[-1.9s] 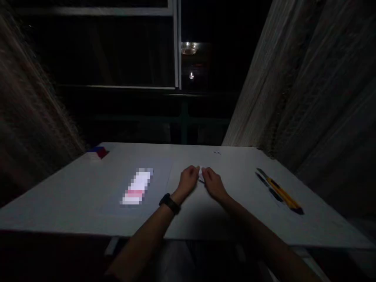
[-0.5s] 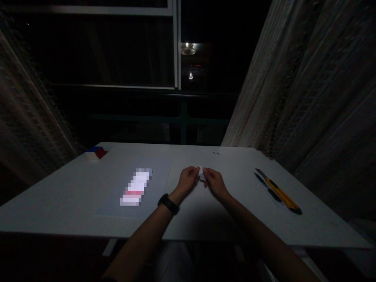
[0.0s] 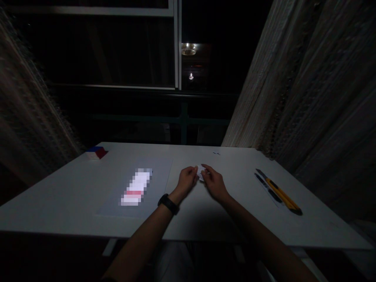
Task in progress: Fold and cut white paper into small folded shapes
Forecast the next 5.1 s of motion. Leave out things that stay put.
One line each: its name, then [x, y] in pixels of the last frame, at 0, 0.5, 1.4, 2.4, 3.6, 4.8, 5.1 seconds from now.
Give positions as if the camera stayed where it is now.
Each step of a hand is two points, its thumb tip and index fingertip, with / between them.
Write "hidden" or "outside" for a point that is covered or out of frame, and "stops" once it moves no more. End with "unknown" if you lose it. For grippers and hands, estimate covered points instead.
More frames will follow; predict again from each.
right hand: [203, 173]/[200, 166] [203, 172]/[199, 168] [206, 171]/[201, 169] [205, 170]/[204, 172] [205, 169]/[203, 176] [204, 170]/[200, 175] [203, 171]/[200, 174]

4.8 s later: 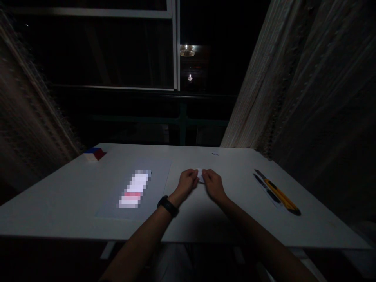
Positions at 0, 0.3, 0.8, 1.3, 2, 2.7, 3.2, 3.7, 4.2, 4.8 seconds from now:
left hand: [200, 170]/[196, 178] [200, 170]/[196, 177] [199, 170]/[198, 178] [200, 171]/[200, 170] [202, 177]/[198, 173] [199, 178]/[197, 176] [200, 179]/[198, 178] [199, 173]/[198, 176] stops

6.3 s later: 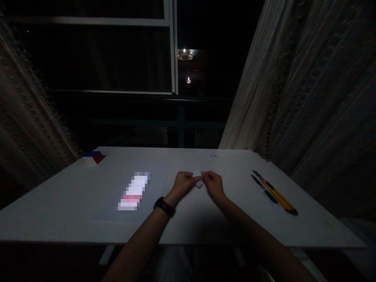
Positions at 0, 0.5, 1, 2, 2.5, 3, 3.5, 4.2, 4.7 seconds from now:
small folded white paper: [198, 179] [192, 173] [192, 174] [192, 174] [196, 175] [197, 174] [196, 182] [194, 172] [193, 173]
left hand: [202, 178]/[197, 182] [197, 173]/[195, 174] [198, 174]/[193, 173] [198, 173]/[195, 173] [187, 164]/[198, 173] [198, 175]/[199, 175] [199, 177]/[194, 182] [195, 171]/[194, 172] [196, 171]/[191, 170]
right hand: [202, 172]/[202, 179] [197, 177]/[198, 175] [194, 182]/[201, 185] [195, 181]/[202, 183] [203, 176]/[200, 174] [200, 176]/[200, 167] [203, 174]/[198, 166] [200, 179]/[193, 177] [199, 177]/[195, 176]

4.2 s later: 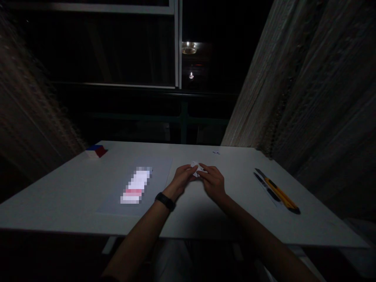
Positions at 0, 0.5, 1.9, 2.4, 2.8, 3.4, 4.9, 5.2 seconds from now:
small folded white paper: [196, 168] [195, 169] [198, 173] [196, 174] [198, 174] [197, 172] [198, 178] [198, 179]
left hand: [197, 167]/[197, 169] [199, 168]/[194, 166] [203, 176]/[197, 171] [203, 174]/[200, 174] [202, 173]/[201, 172] [202, 174]/[199, 169] [203, 177]/[198, 178] [203, 181]/[199, 179]
right hand: [203, 175]/[196, 173] [202, 173]/[198, 172] [204, 172]/[204, 173] [203, 172]/[202, 173] [203, 171]/[203, 172] [202, 171]/[204, 172] [199, 174]/[201, 176] [201, 176]/[203, 179]

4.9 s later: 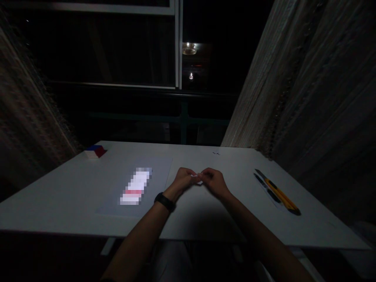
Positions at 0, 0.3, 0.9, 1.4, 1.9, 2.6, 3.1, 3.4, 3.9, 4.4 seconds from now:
right hand: [199, 175]/[201, 176] [201, 177]/[203, 180] [207, 167]/[205, 175] [201, 173]/[204, 180] [201, 173]/[206, 179] [204, 169]/[209, 178] [201, 172]/[205, 179] [201, 173]/[206, 179] [201, 172]/[207, 178] [201, 173]/[208, 182]

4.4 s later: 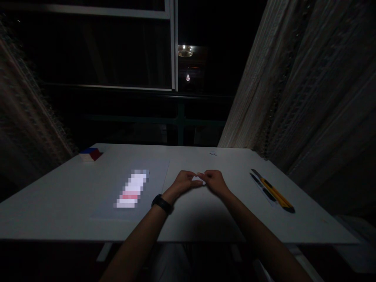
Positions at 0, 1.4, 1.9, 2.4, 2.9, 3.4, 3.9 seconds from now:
small folded white paper: [199, 179] [194, 173] stops
left hand: [203, 183]/[198, 182] [200, 177]/[196, 173] [198, 179]/[196, 176] [197, 178]/[195, 174] stops
right hand: [198, 174]/[205, 182] [199, 172]/[201, 174] stops

